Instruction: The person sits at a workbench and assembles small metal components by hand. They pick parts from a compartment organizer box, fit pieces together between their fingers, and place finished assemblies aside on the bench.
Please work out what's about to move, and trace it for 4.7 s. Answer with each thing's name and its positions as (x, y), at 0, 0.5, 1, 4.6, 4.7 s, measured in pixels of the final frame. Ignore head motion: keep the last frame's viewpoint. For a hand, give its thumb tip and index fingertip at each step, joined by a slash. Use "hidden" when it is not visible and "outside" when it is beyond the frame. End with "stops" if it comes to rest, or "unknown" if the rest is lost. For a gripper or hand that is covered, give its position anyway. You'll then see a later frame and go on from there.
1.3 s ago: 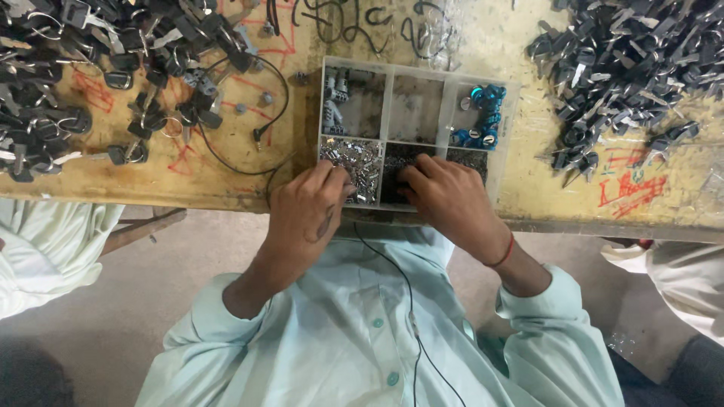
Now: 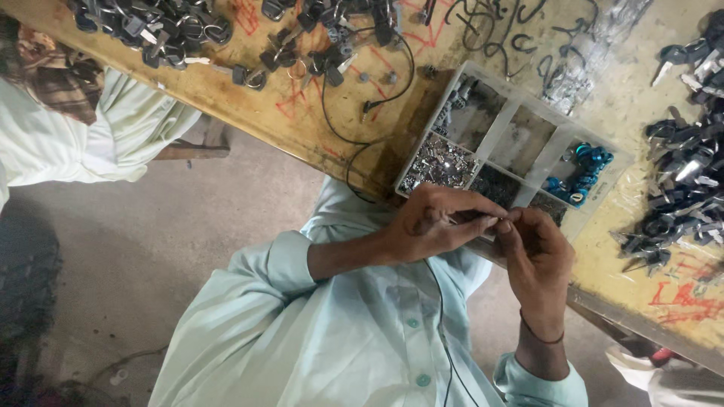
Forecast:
small metal lock part: (501, 218) (499, 227) (476, 223) (443, 220) (444, 224)
left hand: (488, 226)/(501, 215) (493, 231)/(498, 218) (474, 226)/(474, 216) (444, 218)/(443, 218) (444, 219)/(443, 218)
right hand: (505, 224)/(507, 220) (500, 233)/(515, 232) (519, 235)/(532, 233) unknown

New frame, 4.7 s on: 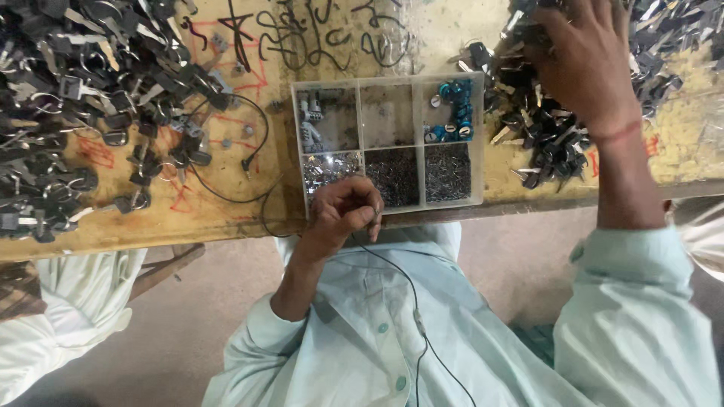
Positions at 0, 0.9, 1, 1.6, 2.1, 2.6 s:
small metal lock part: (377, 214) (409, 220) (403, 208) (409, 199) (411, 209) (406, 206)
left hand: (373, 210)/(373, 209) (399, 222)/(400, 215) (400, 213)/(400, 207) (405, 202)/(405, 197) (403, 209)/(407, 202) (397, 210)/(400, 203)

